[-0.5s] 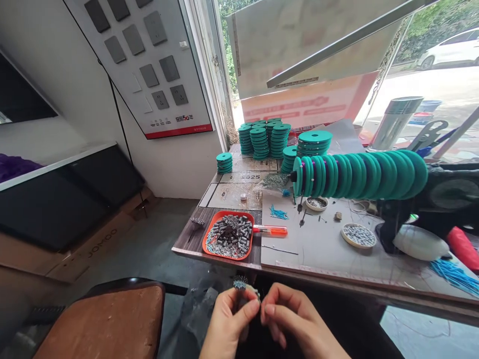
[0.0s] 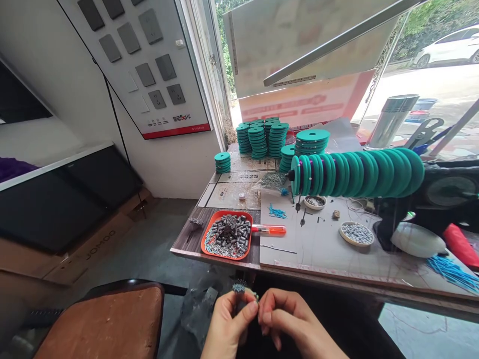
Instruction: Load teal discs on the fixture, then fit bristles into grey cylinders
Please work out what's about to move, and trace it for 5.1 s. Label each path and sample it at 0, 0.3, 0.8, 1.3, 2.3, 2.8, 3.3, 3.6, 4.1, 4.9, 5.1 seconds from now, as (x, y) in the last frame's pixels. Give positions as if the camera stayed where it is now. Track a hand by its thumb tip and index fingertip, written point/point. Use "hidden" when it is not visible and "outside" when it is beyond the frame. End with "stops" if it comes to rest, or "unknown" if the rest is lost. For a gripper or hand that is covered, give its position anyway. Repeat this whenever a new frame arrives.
right hand: (262, 316)/(266, 324) (261, 316)/(266, 324) (262, 315)/(265, 324) (263, 316)/(265, 324) (256, 306)/(261, 313) (265, 325)/(262, 298) (264, 310)/(268, 323) (262, 317)/(265, 329) (268, 317)/(266, 326) (270, 318)/(271, 327) (275, 308)/(271, 315)

